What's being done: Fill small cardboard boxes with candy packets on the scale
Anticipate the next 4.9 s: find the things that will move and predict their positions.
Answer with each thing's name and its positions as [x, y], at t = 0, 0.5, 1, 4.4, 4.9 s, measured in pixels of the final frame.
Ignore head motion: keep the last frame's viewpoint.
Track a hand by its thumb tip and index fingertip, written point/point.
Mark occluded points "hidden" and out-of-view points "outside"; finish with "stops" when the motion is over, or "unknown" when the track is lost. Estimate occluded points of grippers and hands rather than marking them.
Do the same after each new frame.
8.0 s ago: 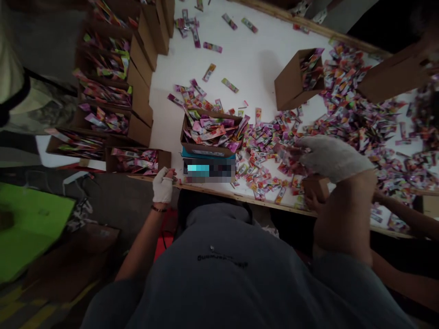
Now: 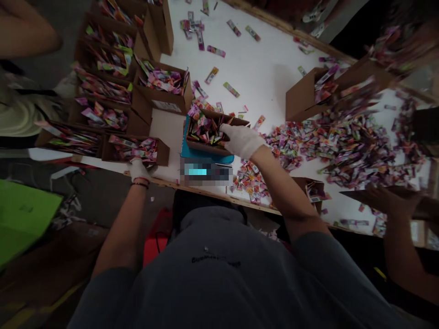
small cardboard box of candy: [214, 133] [216, 133] [216, 133] [130, 173] [131, 173]
right hand: [224, 142]/[218, 134] [258, 136]/[252, 127] [266, 144]/[258, 133] [249, 128]/[245, 127] [278, 155]/[271, 147]

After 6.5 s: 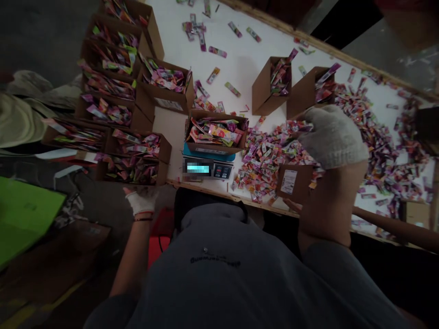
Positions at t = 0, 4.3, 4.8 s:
left hand: [123, 187]/[139, 177] [116, 139]/[115, 147] unknown
right hand: [290, 132]/[284, 124] [247, 150]/[243, 154] [248, 153]/[244, 156]

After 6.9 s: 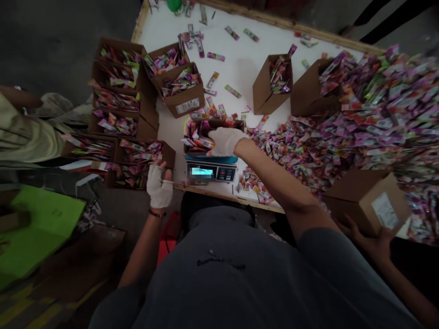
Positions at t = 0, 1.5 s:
left hand: [168, 169]/[167, 164] [211, 134]/[206, 128]

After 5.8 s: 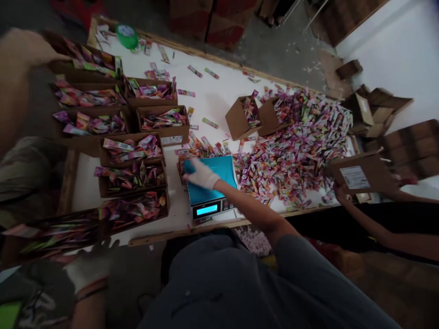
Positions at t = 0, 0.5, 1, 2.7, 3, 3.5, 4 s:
small cardboard box of candy: [244, 117] [245, 116] [249, 140] [231, 184] stops

